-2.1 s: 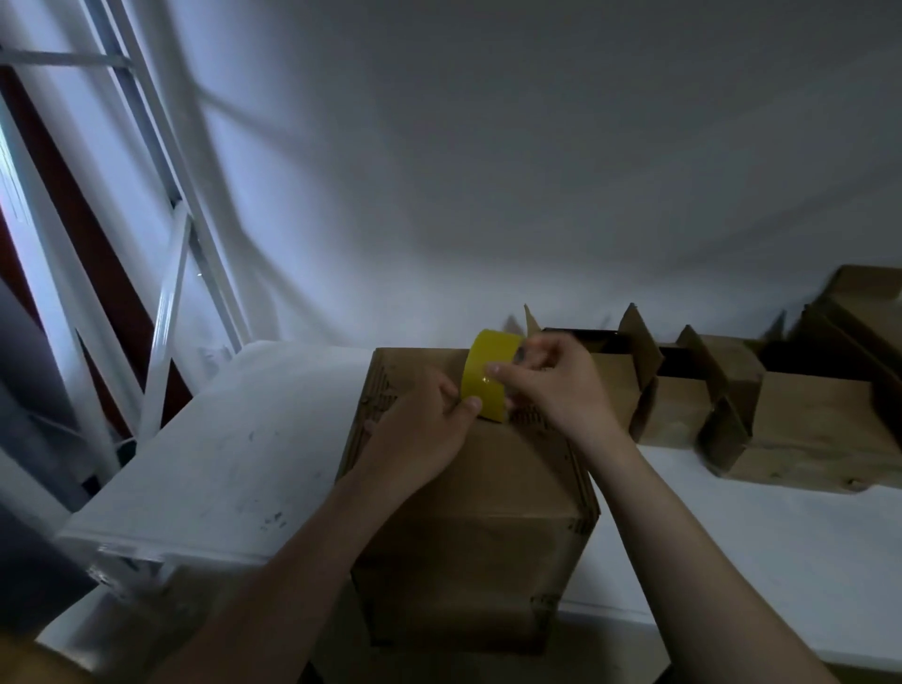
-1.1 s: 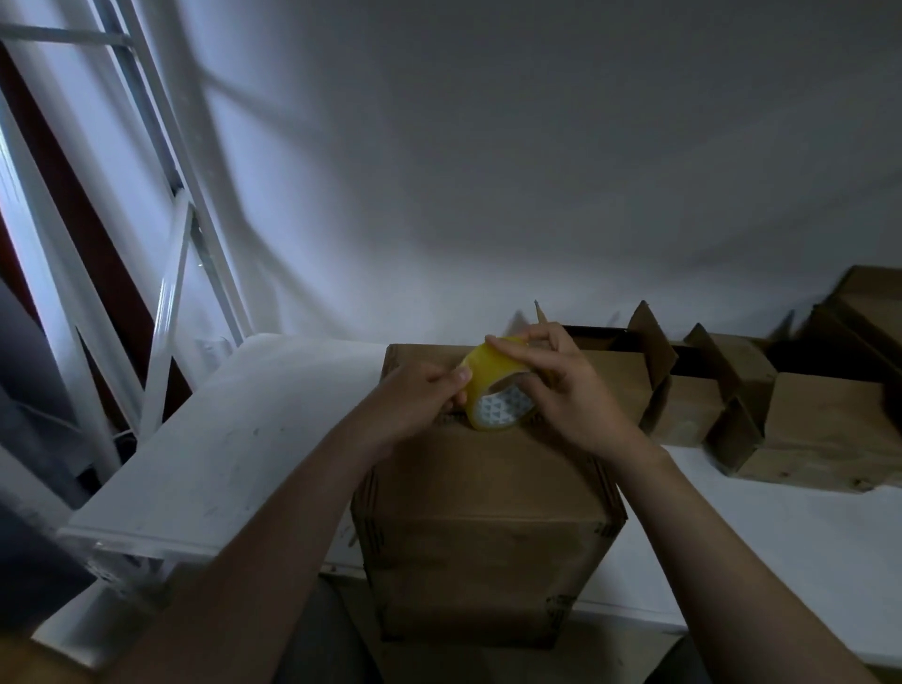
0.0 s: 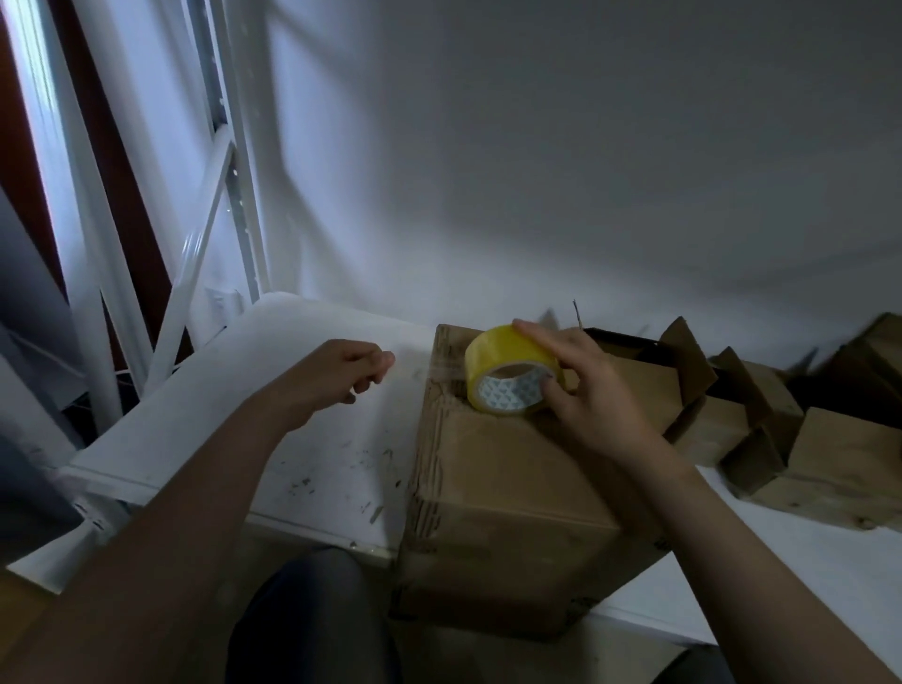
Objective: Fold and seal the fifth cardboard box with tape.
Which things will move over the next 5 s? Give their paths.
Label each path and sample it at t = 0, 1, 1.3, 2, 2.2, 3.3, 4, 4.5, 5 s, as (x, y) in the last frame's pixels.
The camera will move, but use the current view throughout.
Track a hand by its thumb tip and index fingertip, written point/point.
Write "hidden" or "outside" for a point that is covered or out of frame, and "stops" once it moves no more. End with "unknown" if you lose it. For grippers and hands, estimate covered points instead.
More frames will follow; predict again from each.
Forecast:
yellow packing tape roll: (509, 371) (494, 371) (493, 369) (484, 372) (485, 373) (536, 374) (522, 366) (553, 373) (532, 366)
large brown cardboard box: (519, 482) (519, 482) (519, 482) (506, 478) (510, 476) (531, 480) (515, 475) (518, 480) (493, 482)
left hand: (388, 353)/(375, 382) (383, 414)/(378, 438) (402, 422)/(402, 451) (400, 388)/(421, 386) (443, 413)/(440, 385) (465, 418)/(465, 347) (483, 424)/(455, 352) (492, 432)/(452, 357) (468, 415)/(440, 344)
right hand: (542, 374)/(523, 317) (514, 380)/(458, 343) (511, 382)/(459, 342) (500, 385)/(462, 344) (495, 392)/(463, 341) (567, 397)/(564, 332) (555, 382)/(554, 335) (578, 377)/(554, 336) (559, 388)/(564, 337)

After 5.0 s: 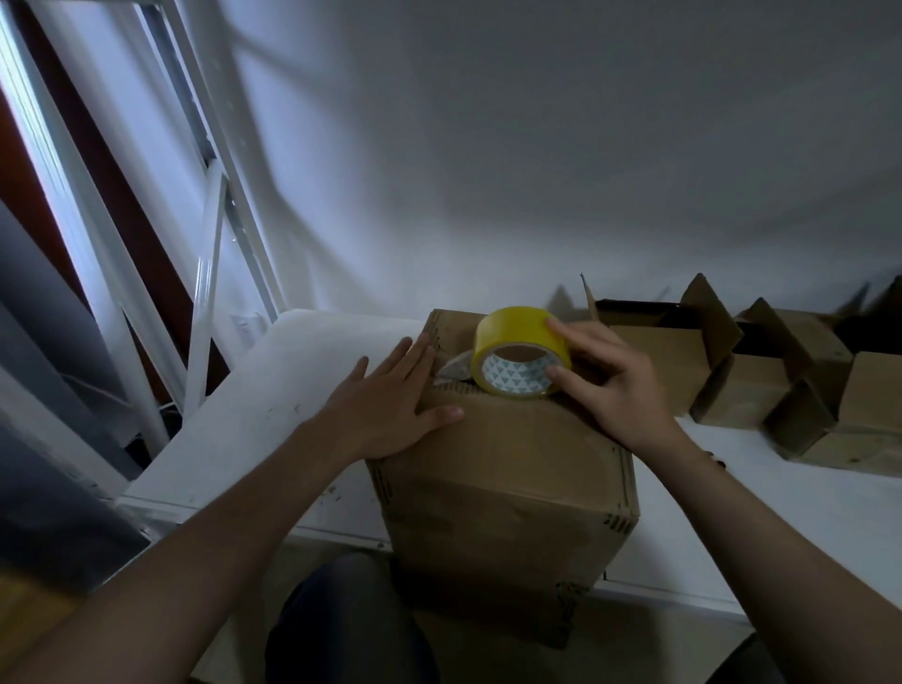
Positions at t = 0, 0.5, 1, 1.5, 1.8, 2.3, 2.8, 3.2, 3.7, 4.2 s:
yellow packing tape roll: (520, 353) (538, 358) (575, 359) (633, 370) (625, 368) (686, 369) (682, 365) (745, 386) (733, 427) (729, 434)
large brown cardboard box: (503, 472) (511, 472) (516, 474) (521, 479) (516, 477) (513, 474) (514, 472) (515, 471) (521, 470) (518, 479)
left hand: (461, 410)/(432, 341) (499, 432)/(451, 350) (538, 443)/(491, 353) (538, 441)/(489, 356) (577, 435)/(516, 351) (571, 429)/(514, 349) (617, 430)/(552, 350) (613, 434)/(549, 350) (616, 433)/(551, 352) (647, 482)/(627, 380)
right hand: (551, 372)/(550, 318) (556, 368)/(543, 322) (587, 382)/(592, 328) (632, 363)/(615, 325) (620, 363)/(606, 320) (669, 368)/(652, 329) (658, 370)/(649, 323) (722, 382)/(686, 349) (703, 424)/(673, 389) (699, 426)/(668, 385)

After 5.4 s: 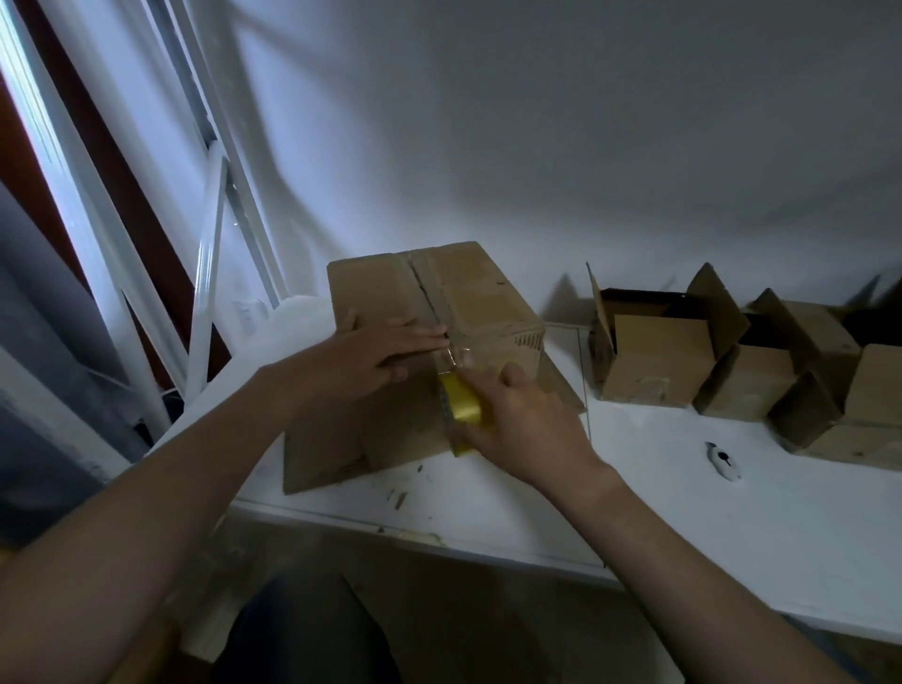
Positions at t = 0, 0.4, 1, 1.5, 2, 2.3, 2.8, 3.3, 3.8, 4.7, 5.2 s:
yellow packing tape roll: (461, 409) (429, 417) (429, 417) (416, 442) (408, 487) (419, 492) (421, 488) (487, 490) (530, 490) (450, 485) (417, 488)
large brown cardboard box: (423, 360) (421, 349) (449, 359) (449, 363) (453, 364) (452, 363) stops
small white box cutter: (723, 461) (723, 461) (723, 461) (723, 461) (723, 461) (723, 461) (723, 461) (709, 458) (694, 455) (468, 415) (526, 446)
left hand: (407, 370)/(448, 339) (396, 370)/(388, 326) (371, 366)/(380, 339) (451, 400)/(433, 395) (441, 432)/(444, 436) (444, 442)/(449, 444) (449, 433)/(451, 439) (463, 445)/(448, 430) (464, 454)/(449, 433) (440, 430)/(441, 436) (432, 432)/(441, 435)
right hand: (449, 423)/(460, 365) (479, 335)/(476, 314) (437, 340)/(430, 343) (430, 379)/(434, 338) (433, 400)/(438, 340) (435, 404)/(438, 337) (439, 408)/(439, 330) (658, 455)/(678, 430) (700, 470)/(693, 469) (474, 419)/(462, 407) (437, 431)/(427, 423)

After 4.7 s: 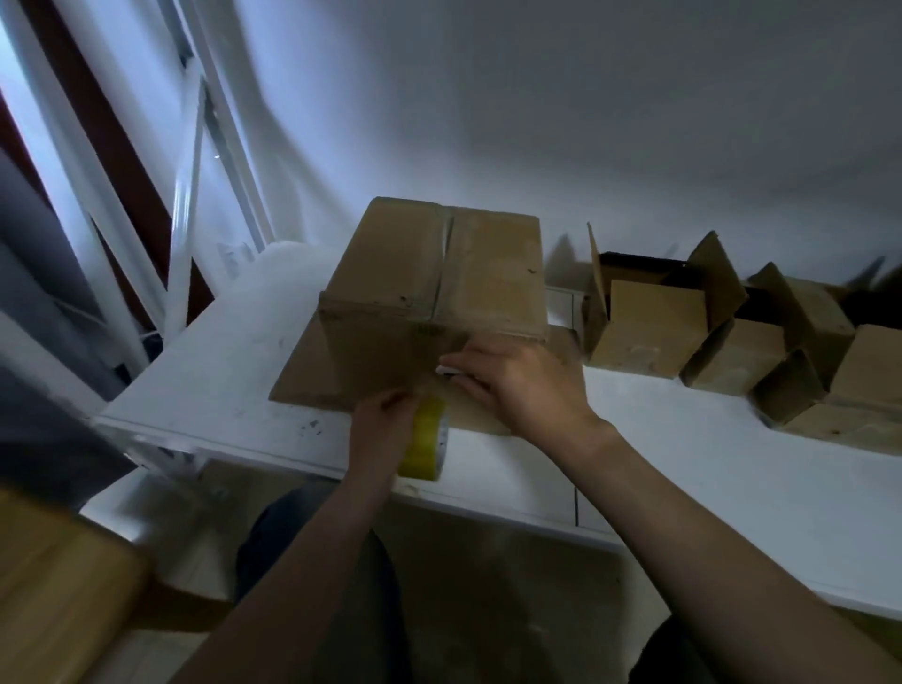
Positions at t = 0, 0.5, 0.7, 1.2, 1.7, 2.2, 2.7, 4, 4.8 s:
yellow packing tape roll: (424, 437) (421, 442) (419, 440) (419, 454) (414, 443) (385, 437) (396, 431) (457, 336) (499, 333)
small white box cutter: (450, 369) (511, 407) (530, 418) (570, 442) (598, 458) stops
left hand: (422, 385)/(423, 391) (414, 386)/(423, 390) (414, 384)/(421, 390) (420, 401)/(422, 410) (422, 394)/(421, 395) (390, 388)/(395, 382) (389, 384)/(390, 385) (370, 275)/(366, 275) (318, 260)/(318, 260)
right hand: (456, 374)/(445, 361) (418, 385)/(408, 377) (425, 381)/(413, 375) (562, 449)/(566, 440) (567, 307)/(562, 293) (409, 337)/(427, 288) (404, 361)/(416, 269) (439, 356)/(429, 309) (481, 349)/(486, 305)

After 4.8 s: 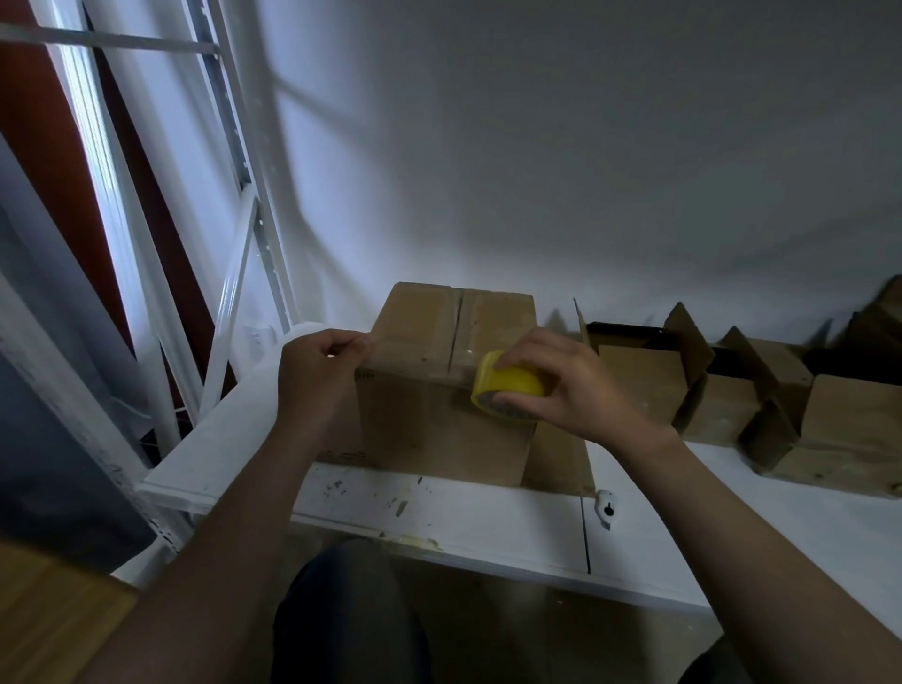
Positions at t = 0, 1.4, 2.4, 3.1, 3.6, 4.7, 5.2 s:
yellow packing tape roll: (509, 386) (582, 386) (561, 387) (561, 384) (564, 384) (559, 392) (524, 395)
large brown cardboard box: (450, 381) (450, 381) (450, 381) (450, 381) (450, 381) (445, 376) (415, 376)
left hand: (363, 333)/(362, 334) (329, 348)/(332, 357) (352, 351)/(357, 350) (356, 365)/(354, 389) (550, 406)/(538, 363) (396, 327)/(379, 309) (481, 373)/(460, 331)
right hand: (496, 399)/(498, 364) (567, 411)/(554, 384) (551, 410)/(535, 384) (550, 403)/(537, 382) (550, 404)/(540, 386) (547, 415)/(534, 391) (509, 423)/(508, 376)

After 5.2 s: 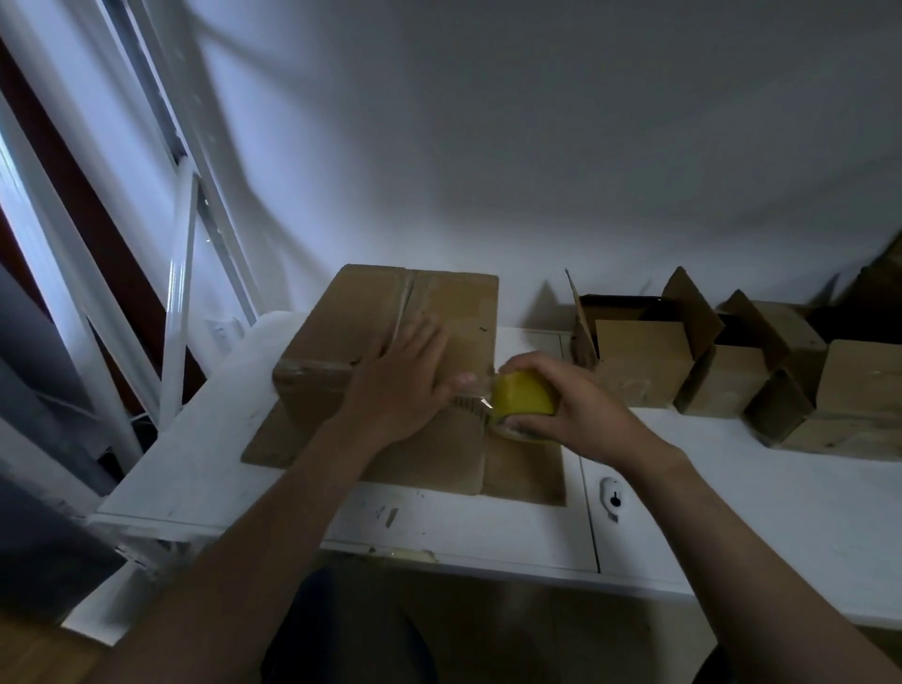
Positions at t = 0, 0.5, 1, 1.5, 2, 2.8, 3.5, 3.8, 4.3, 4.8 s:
yellow packing tape roll: (524, 401) (529, 402) (530, 407) (579, 389) (579, 389) (579, 389) (547, 405) (500, 408) (478, 407) (464, 408)
large brown cardboard box: (395, 377) (396, 375) (395, 375) (425, 380) (414, 378) (410, 382) (411, 367) (409, 357) (406, 357) (414, 356)
left hand: (471, 371)/(442, 320) (487, 403)/(452, 325) (418, 387)/(382, 314) (418, 396)/(367, 327) (345, 369)/(313, 325) (365, 393)/(353, 343) (498, 421)/(467, 379) (435, 375)/(438, 367) (463, 385)/(441, 374) (422, 387)/(427, 362)
right hand: (506, 426)/(502, 374) (508, 424)/(508, 370) (512, 427)/(513, 373) (476, 371)/(471, 333) (407, 380)/(400, 345) (448, 367)/(439, 324) (536, 427)/(527, 379) (497, 439)/(479, 396) (466, 416)/(456, 396) (448, 430)/(441, 390)

